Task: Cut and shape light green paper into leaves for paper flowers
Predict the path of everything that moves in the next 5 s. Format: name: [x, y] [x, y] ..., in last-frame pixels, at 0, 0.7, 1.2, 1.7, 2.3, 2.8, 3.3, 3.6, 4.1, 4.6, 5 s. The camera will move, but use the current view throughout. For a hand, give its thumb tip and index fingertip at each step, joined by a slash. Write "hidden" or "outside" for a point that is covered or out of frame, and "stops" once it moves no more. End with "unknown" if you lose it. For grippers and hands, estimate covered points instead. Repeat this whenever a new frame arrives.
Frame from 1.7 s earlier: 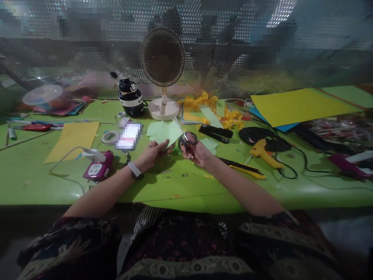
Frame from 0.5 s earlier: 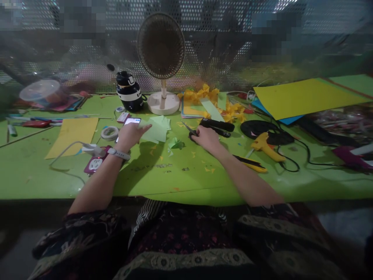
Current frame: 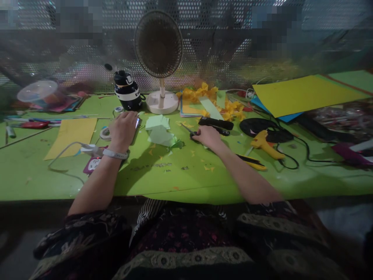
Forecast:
light green paper piece: [160, 137] [167, 144] [173, 137] [173, 137] [173, 137] [173, 137] [173, 138] [174, 139] [174, 139] [174, 142] [174, 144]
left hand: [138, 115]/[139, 117] [164, 132]/[165, 133] [165, 129]/[172, 131] [174, 142]/[176, 132] [174, 142]/[176, 133] [174, 142]/[174, 133] [173, 141]/[174, 131] [175, 144]/[176, 133] [175, 143]/[176, 130] [177, 146]/[175, 141] [180, 153]/[176, 142]
right hand: [193, 137]/[197, 135] [176, 147]/[171, 148] [173, 137]/[176, 139] [173, 138]/[181, 142] [173, 137]/[179, 142] [173, 138]/[181, 143] [175, 136]/[183, 134] [176, 133]/[181, 136] [177, 134]/[179, 134] [176, 134]/[179, 138] [173, 136]/[178, 142]

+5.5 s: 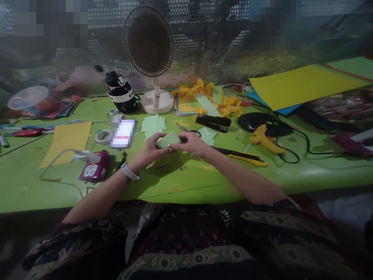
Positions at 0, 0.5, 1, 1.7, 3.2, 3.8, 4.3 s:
black-handled scissors: [186, 130] [186, 130] [186, 130] hidden [189, 132] [193, 141] [191, 146]
light green paper piece: [168, 141] [169, 141] [167, 140] [171, 134] [168, 144] [169, 144] [171, 149]
left hand: [173, 151]/[170, 138] [175, 151]/[170, 138] [173, 149]/[168, 132] [167, 145]/[162, 130] [170, 147]/[167, 142] [173, 148]/[173, 144] [176, 152]/[177, 150]
right hand: [168, 148]/[174, 145] [171, 148]/[181, 148] [173, 146]/[179, 148] [179, 136]/[186, 138] [193, 140]/[196, 137] [196, 145]/[196, 141] [190, 152]/[194, 149]

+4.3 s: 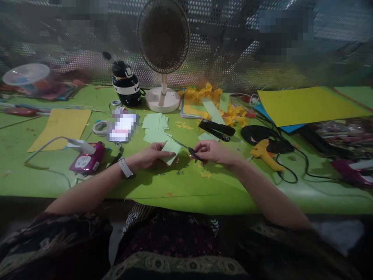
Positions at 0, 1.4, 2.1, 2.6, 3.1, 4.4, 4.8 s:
black-handled scissors: [193, 152] [193, 161] stops
right hand: [189, 157]/[194, 154] [188, 171]/[194, 166] [189, 172]/[194, 166] [188, 171]/[194, 165] [187, 169]/[195, 166] stops

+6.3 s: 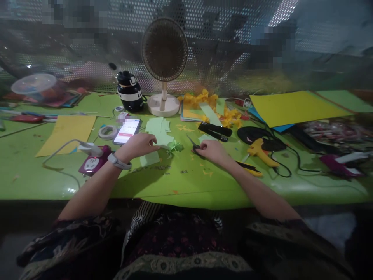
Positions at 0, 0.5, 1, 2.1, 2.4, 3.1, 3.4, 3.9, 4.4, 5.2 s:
black-handled scissors: [195, 146] [191, 141] stops
black stapler: [215, 131] [215, 131] [215, 131] [198, 123] stops
blue pen-like tool: hidden hidden hidden hidden hidden [226, 130] [239, 121] [202, 138] [194, 145] [195, 152]
thin light green paper strip: [161, 146] [166, 148] [170, 149] [171, 149] [173, 149] [176, 150] [176, 150] [174, 149] [173, 148] [183, 158]
left hand: [161, 147]/[155, 145] [165, 146]/[161, 147] [165, 146]/[163, 148] [168, 150]/[165, 151] [170, 152]/[169, 153] [176, 154]/[175, 153] [173, 151]/[175, 151] [176, 145]/[176, 145] [177, 147]/[179, 141] [178, 161]/[179, 162]
right hand: [195, 150]/[201, 152] [187, 144]/[193, 149] [229, 135]/[229, 132] [202, 126]/[202, 120] [214, 125]/[214, 121] [225, 136]/[227, 137] [241, 124]/[241, 123] [192, 144]/[196, 144] [180, 151]/[187, 149] [189, 160]/[191, 160]

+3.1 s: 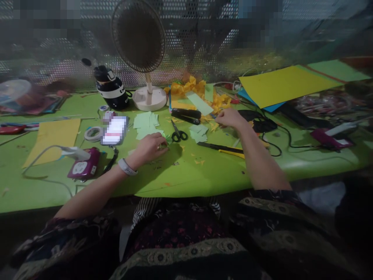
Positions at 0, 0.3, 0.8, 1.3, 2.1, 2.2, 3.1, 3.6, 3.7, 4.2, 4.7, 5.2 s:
blue pen-like tool: [216, 116] [227, 105] [189, 128] [182, 135] [184, 143] [185, 140] [175, 141] [174, 142] [174, 142] [174, 143] [173, 143] [177, 144]
thin light green paper strip: [166, 143] [165, 143] [163, 142] [161, 141] [173, 150] [173, 148] [169, 139] stops
left hand: [166, 147]/[165, 146] [163, 144]/[166, 144] [164, 137]/[164, 138] [164, 140]/[166, 134] [168, 154]/[170, 155] [170, 152]/[170, 154] [166, 141]/[168, 142] [168, 142]/[167, 142] [168, 142]/[167, 143] [168, 142]/[166, 145] [168, 143]/[168, 143] [166, 138]/[162, 144]
right hand: [215, 123]/[217, 123] [229, 108]/[229, 107] [180, 135]/[184, 134] [168, 143]/[175, 141] [178, 152]/[181, 151] [176, 148]/[180, 147] [172, 143]/[179, 149] [173, 142]/[181, 149] [173, 142]/[181, 149] [171, 143]/[179, 152] [171, 146]/[176, 154] [167, 146]/[170, 145]

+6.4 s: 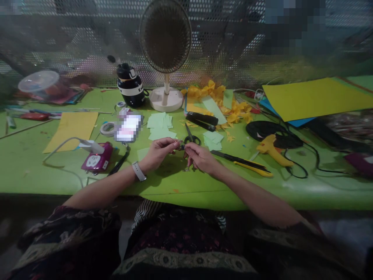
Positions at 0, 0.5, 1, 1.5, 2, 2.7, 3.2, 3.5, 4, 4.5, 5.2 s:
blue pen-like tool: [186, 148] [187, 148] [189, 151] [189, 151] [189, 150] [188, 150] [188, 151] [186, 149] [186, 149] [189, 147] [194, 153]
thin light green paper strip: [182, 145] [182, 144] [182, 145] [182, 145] [182, 145] [182, 146] [182, 145] [182, 145] [182, 145] [173, 136] [184, 156]
left hand: [179, 144]/[179, 144] [179, 144]/[178, 144] [179, 147]/[176, 146] [180, 147]/[178, 146] [180, 146]/[179, 146] [180, 146]/[178, 146] [179, 146]/[175, 147] [179, 147]/[176, 146] [179, 145]/[176, 146] [170, 134]/[168, 136] [182, 158]/[178, 159]
right hand: [183, 149]/[182, 154] [183, 150]/[183, 152] [181, 152]/[182, 153] [181, 153]/[181, 155] [182, 153]/[182, 156] [181, 153]/[180, 156] [180, 153]/[181, 153] [182, 150]/[181, 154] [182, 150]/[182, 156] [185, 147]/[185, 153] [185, 160]/[186, 159]

